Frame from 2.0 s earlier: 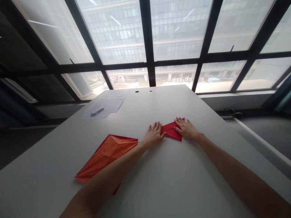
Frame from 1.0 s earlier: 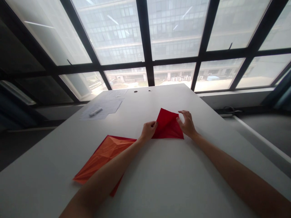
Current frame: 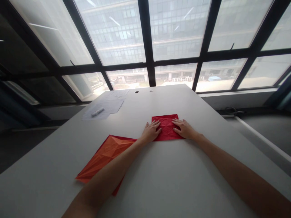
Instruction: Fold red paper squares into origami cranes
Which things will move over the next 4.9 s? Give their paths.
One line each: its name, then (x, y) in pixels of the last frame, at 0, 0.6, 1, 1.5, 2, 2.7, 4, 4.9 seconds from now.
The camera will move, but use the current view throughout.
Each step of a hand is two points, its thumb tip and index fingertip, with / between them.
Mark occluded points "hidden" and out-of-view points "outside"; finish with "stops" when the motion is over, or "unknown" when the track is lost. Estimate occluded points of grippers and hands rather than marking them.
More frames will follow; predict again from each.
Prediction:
red origami paper square: (166, 128) (167, 128) (167, 129) (171, 134) (171, 136) (169, 135) (167, 129) (168, 131)
left hand: (162, 129)/(162, 122) (160, 127)/(162, 126) (159, 127)/(161, 127) (160, 127)/(158, 120) (158, 127)/(158, 116) (157, 124)/(156, 115) (163, 127)/(163, 130) (162, 130)/(164, 128)
right hand: (174, 129)/(170, 122) (175, 126)/(172, 124) (175, 125)/(172, 124) (176, 125)/(175, 120) (176, 125)/(176, 116) (179, 124)/(178, 123) (173, 125)/(172, 124) (172, 131)/(169, 128)

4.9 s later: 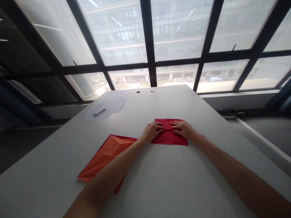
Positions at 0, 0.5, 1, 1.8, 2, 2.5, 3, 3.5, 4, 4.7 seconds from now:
left hand: (164, 130)/(166, 128) (161, 128)/(161, 128) (162, 128)/(162, 129) (162, 125)/(162, 127) (162, 127)/(162, 129) (161, 126)/(164, 125) (164, 132)/(167, 125) (164, 132)/(166, 125) (166, 136)/(166, 130) (167, 136)/(168, 124)
right hand: (173, 131)/(170, 128) (176, 126)/(173, 127) (178, 122)/(176, 118) (173, 126)/(171, 121) (173, 128)/(171, 122) (174, 131)/(169, 122) (171, 134)/(168, 123) stops

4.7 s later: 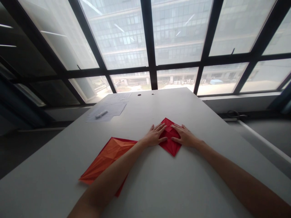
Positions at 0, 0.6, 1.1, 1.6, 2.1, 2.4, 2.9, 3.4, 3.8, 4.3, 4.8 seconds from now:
red origami paper square: (170, 136) (169, 136) (169, 136) (168, 133) (169, 128) (168, 129) (169, 136) (168, 139) (170, 141) stops
left hand: (167, 139)/(168, 127) (166, 135)/(165, 132) (169, 143)/(166, 133) (166, 137)/(167, 136) (164, 128)/(166, 128) (159, 124)/(161, 121) (156, 120)/(154, 117) (160, 127)/(158, 121) (164, 135)/(169, 132) (163, 133)/(164, 133) (161, 127)/(161, 125)
right hand: (172, 139)/(170, 126) (172, 140)/(170, 131) (171, 140)/(170, 130) (173, 136)/(172, 136) (174, 127)/(173, 128) (174, 128)/(173, 130) (174, 131)/(173, 133) (173, 132)/(172, 134) (173, 133)/(171, 135) (172, 134)/(171, 136) (173, 131)/(172, 133)

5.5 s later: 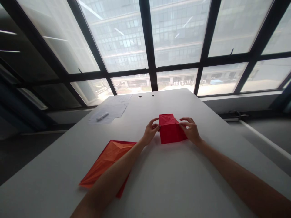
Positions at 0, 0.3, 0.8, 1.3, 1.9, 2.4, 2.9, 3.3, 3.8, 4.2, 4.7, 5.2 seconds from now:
red origami paper square: (171, 129) (170, 129) (171, 135) (172, 138) (172, 138) (170, 136) (170, 136) (170, 133) (172, 134) (171, 135) (169, 135) (169, 128)
left hand: (161, 125)/(160, 119) (161, 126)/(160, 121) (167, 131)/(168, 130) (169, 132)/(170, 129) (170, 133)/(170, 130) (168, 129)/(168, 128) (167, 129)/(167, 128) (164, 126)/(165, 121) (168, 131)/(167, 131) (166, 126)/(171, 129) (168, 131)/(169, 127) (168, 131)/(168, 127)
right hand: (180, 124)/(178, 124) (179, 125)/(177, 125) (175, 128)/(172, 128) (173, 130)/(171, 131) (171, 132)/(171, 131) (175, 128)/(173, 129) (175, 127)/(172, 129) (174, 127)/(173, 126) (175, 127)/(173, 125) (172, 129)/(173, 129) (171, 130)/(171, 127) (171, 129)/(175, 120)

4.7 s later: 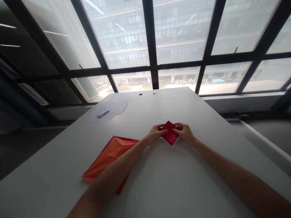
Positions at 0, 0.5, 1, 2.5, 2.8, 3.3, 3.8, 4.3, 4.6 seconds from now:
red origami paper square: (170, 133) (170, 126) (169, 128) (171, 133) (170, 133) (171, 133) (170, 134) (170, 136) (170, 137)
left hand: (169, 129)/(169, 125) (169, 129)/(169, 125) (168, 127)/(165, 123) (173, 140)/(173, 128) (173, 140)/(170, 127) (173, 141)/(170, 127) (166, 132)/(167, 128) (165, 132)/(167, 130) (165, 132)/(168, 132)
right hand: (172, 128)/(172, 125) (172, 127)/(176, 118) (174, 127)/(174, 120) (174, 131)/(170, 125) (172, 135)/(170, 127) (180, 124)/(178, 121) (174, 131)/(173, 128) (174, 132)/(172, 131) (175, 132)/(172, 133)

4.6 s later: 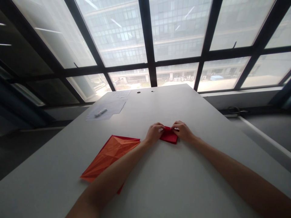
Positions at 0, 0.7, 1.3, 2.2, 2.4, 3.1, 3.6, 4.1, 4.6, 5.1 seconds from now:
red origami paper square: (169, 134) (171, 131) (169, 129) (169, 129) (168, 129) stops
left hand: (164, 130)/(167, 129) (168, 132)/(172, 130) (172, 136)/(171, 126) (172, 139)/(170, 125) (172, 137)/(170, 126) (164, 129)/(167, 128) (164, 130)/(170, 128) (168, 131)/(172, 128) (165, 129)/(169, 127) unknown
right hand: (174, 129)/(170, 130) (177, 128)/(172, 128) (181, 126)/(177, 125) (175, 129)/(170, 126) (173, 130)/(171, 129) (174, 126)/(172, 126) (175, 129)/(169, 130) (176, 127)/(175, 122) (170, 133)/(168, 125) (168, 134)/(165, 125)

